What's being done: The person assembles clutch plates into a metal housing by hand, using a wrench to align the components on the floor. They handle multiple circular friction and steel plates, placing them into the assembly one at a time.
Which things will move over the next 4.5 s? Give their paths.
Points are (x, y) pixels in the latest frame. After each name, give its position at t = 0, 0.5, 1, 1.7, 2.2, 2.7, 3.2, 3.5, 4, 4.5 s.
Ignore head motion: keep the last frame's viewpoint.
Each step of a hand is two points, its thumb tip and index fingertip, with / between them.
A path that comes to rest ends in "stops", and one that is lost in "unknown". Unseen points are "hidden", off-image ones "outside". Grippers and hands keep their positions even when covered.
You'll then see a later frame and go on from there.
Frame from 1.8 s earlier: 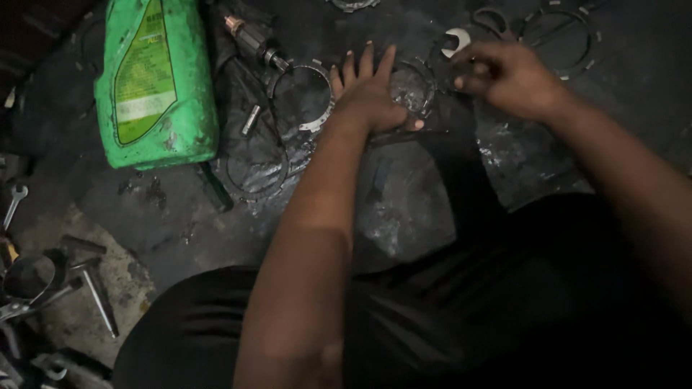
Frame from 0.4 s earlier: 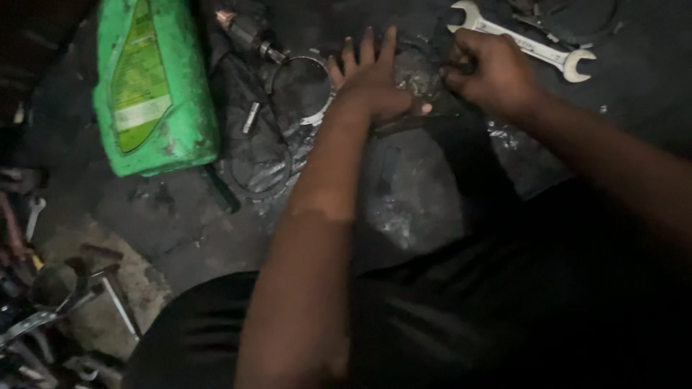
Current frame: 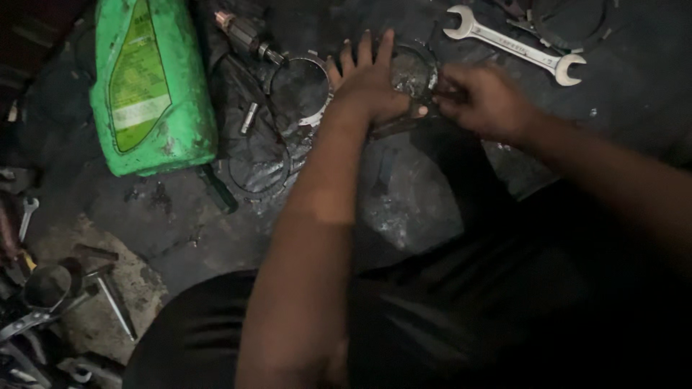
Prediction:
thin dark scraper blade: (441, 92) (434, 102) (438, 90) (445, 70) (448, 72) (444, 75) (445, 81) (440, 85) (439, 94) (439, 83)
left hand: (419, 119)/(385, 29) (421, 122)/(385, 34) (419, 120)/(382, 28) (422, 117)/(386, 27) (423, 116)/(386, 28) (425, 110)/(385, 27) (425, 109)/(384, 23) stops
right hand: (440, 101)/(443, 90) (437, 105)/(441, 89) (441, 92)/(445, 78) (442, 85)/(450, 79) (447, 84)/(457, 78) (440, 77)/(452, 73) (439, 86)/(455, 81) (434, 75)/(452, 94) (433, 84)/(449, 96) (435, 77)/(438, 77)

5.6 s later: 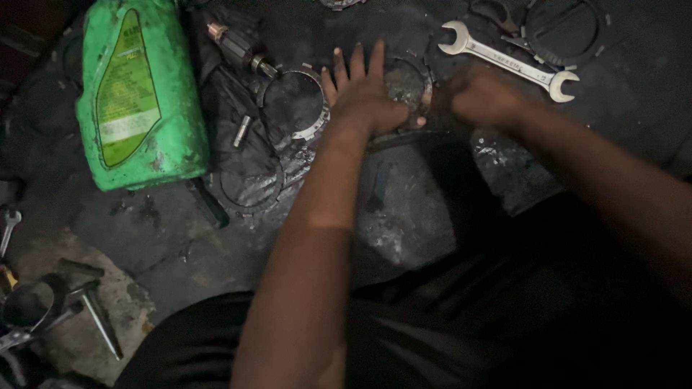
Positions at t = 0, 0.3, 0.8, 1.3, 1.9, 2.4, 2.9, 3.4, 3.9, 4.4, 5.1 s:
silver open-ended wrench: (508, 62) (508, 62) (508, 62) (508, 62) (508, 62) (508, 62) (508, 62) (508, 62) (513, 52) (539, 16) (532, 26)
thin dark scraper blade: (432, 104) (438, 87) (432, 94) (434, 101) (440, 105) (436, 114) (440, 119) (498, 99) (503, 150) stops
left hand: (429, 114)/(377, 37) (420, 126)/(377, 39) (402, 133)/(374, 42) (413, 118)/(362, 39) (420, 118)/(364, 38) (421, 123)/(364, 44) (420, 123)/(361, 42) (419, 121)/(359, 42) (417, 122)/(357, 42) (419, 126)/(362, 42) (416, 121)/(358, 41)
right hand: (428, 96)/(441, 100) (430, 88)/(441, 92) (423, 93)/(436, 90) (417, 106)/(432, 106) (420, 103)/(433, 103) (425, 108)/(438, 107) (426, 105)/(443, 110) (503, 89)/(514, 73) (512, 79)/(518, 56) (515, 49)/(534, 23) (499, 9)/(503, 52)

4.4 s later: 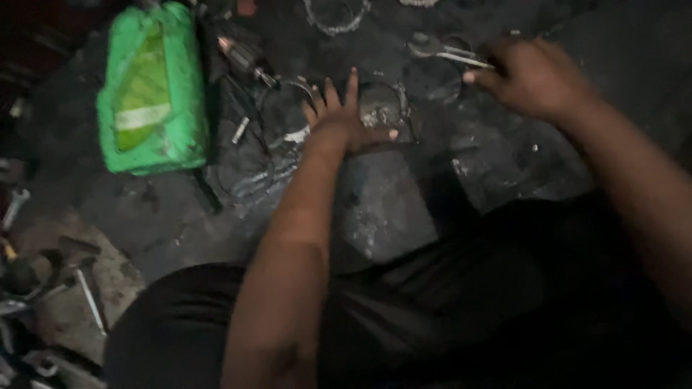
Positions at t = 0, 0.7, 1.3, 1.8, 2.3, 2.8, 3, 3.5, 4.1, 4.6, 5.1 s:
silver open-ended wrench: (476, 59) (478, 67) (465, 72) (471, 69) (470, 82) (491, 66) (504, 58) (508, 72) (539, 42) (570, 128) (539, 155)
dark toothed clutch plate: (377, 109) (379, 110) (380, 105) (372, 104) (389, 112) (380, 102) (369, 107) (374, 96) (291, 25) stops
dark toothed clutch plate: (519, 54) (519, 54) (519, 54) (519, 54) (519, 54) (519, 54) (519, 54) (519, 54) (519, 54) (519, 54) (525, 69)
left hand: (397, 142)/(353, 72) (395, 138)/(350, 71) (399, 134)/(345, 72) (402, 121)/(341, 67) (407, 130)/(347, 75) (405, 126)/(346, 69) (369, 98)/(321, 72) (345, 70)/(340, 65) (292, 122)/(281, 118) (333, 79)/(311, 49) (381, 126)/(377, 102)
right hand: (472, 85)/(488, 67) (462, 55)/(468, 88) (445, 84)/(464, 80) (448, 66)/(460, 86) (452, 69)/(457, 98) (475, 53)/(488, 75) (486, 50)/(495, 70) (491, 54)/(495, 81) outside/(552, 26) (526, 96)/(545, 112) (494, 98)/(510, 76)

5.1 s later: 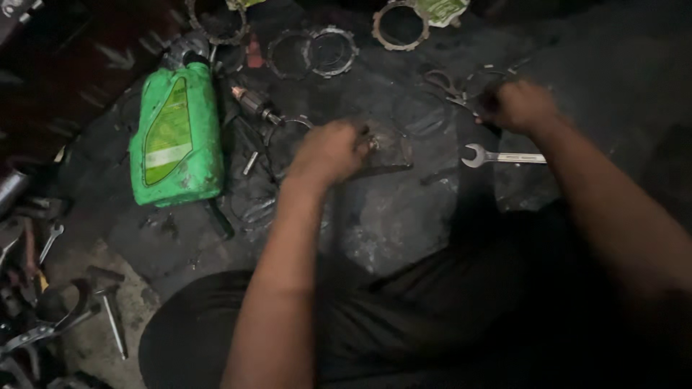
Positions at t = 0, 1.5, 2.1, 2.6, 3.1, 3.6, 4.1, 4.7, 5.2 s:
silver open-ended wrench: (514, 158) (514, 158) (520, 160) (516, 166) (517, 169) (509, 165) (452, 126) (441, 145) (455, 124)
dark toothed clutch plate: (496, 92) (364, 153) (373, 146) (372, 143) (371, 142) (366, 148) (367, 144) (372, 144) (360, 138)
left hand: (370, 144)/(367, 125) (372, 147)/(335, 101) (378, 177)/(350, 120) (384, 161)/(348, 121) (384, 166)/(353, 118) (383, 166)/(352, 119) (381, 167)/(364, 115) (386, 180)/(366, 113) (383, 179)/(354, 106)
right hand: (478, 120)/(491, 100) (466, 142)/(469, 104) (518, 169)/(514, 151) (524, 166)/(520, 152) (526, 174)/(519, 160) (514, 173)/(503, 151) (452, 136)/(452, 122) (438, 152)/(445, 143) (449, 125)/(456, 118)

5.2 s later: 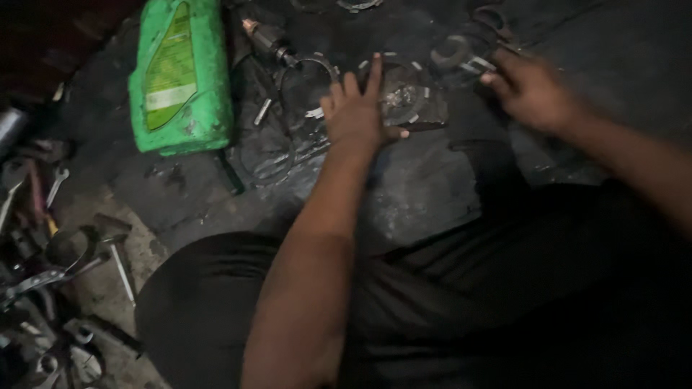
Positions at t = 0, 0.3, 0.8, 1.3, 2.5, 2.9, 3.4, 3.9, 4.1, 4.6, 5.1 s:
silver open-ended wrench: (497, 78) (476, 106) (501, 51) (478, 100) (504, 61) (463, 112) (490, 65) (463, 106) (516, 56) (462, 114) (491, 69)
left hand: (405, 139)/(378, 51) (402, 137)/(370, 53) (400, 130)/(370, 54) (399, 128)/(362, 57) (405, 129)/(362, 56) (409, 121)/(362, 51) (408, 123)/(363, 58) (411, 119)/(367, 58) (409, 121)/(365, 61) (409, 118)/(360, 60) (410, 122)/(358, 62)
right hand: (486, 80)/(495, 71) (466, 109)/(471, 108) (490, 54)/(493, 60) (455, 92)/(457, 89) (473, 82)/(468, 81) (454, 105)/(455, 109) (477, 73)/(475, 73) (458, 98)/(466, 107) (486, 66)/(481, 81) (449, 113)/(458, 121) (466, 79)/(483, 86)

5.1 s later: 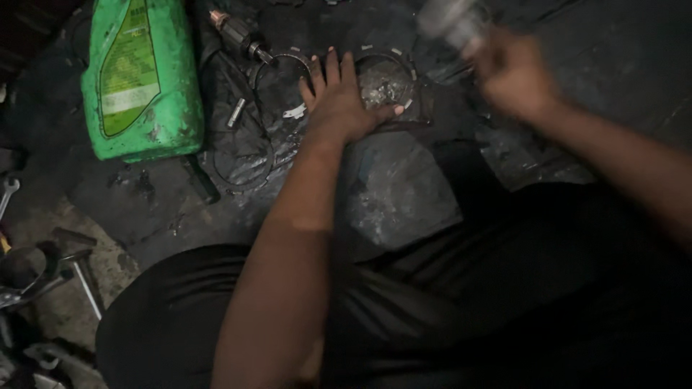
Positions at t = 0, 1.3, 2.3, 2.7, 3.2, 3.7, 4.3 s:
silver open-ended wrench: (484, 59) (487, 41) (481, 51) (521, 44) (464, 97) (455, 94) (461, 77)
left hand: (400, 117)/(343, 53) (405, 113)/(347, 51) (406, 108)/(357, 45) (414, 104)/(354, 46) (410, 105)/(350, 47) (406, 107)/(350, 46) (403, 103)/(347, 43)
right hand: (457, 70)/(475, 77) (461, 53)/(464, 44) (470, 58)/(477, 52) (500, 38)/(497, 52) (449, 80)/(456, 97) (445, 87)/(454, 97) (445, 81)/(441, 99)

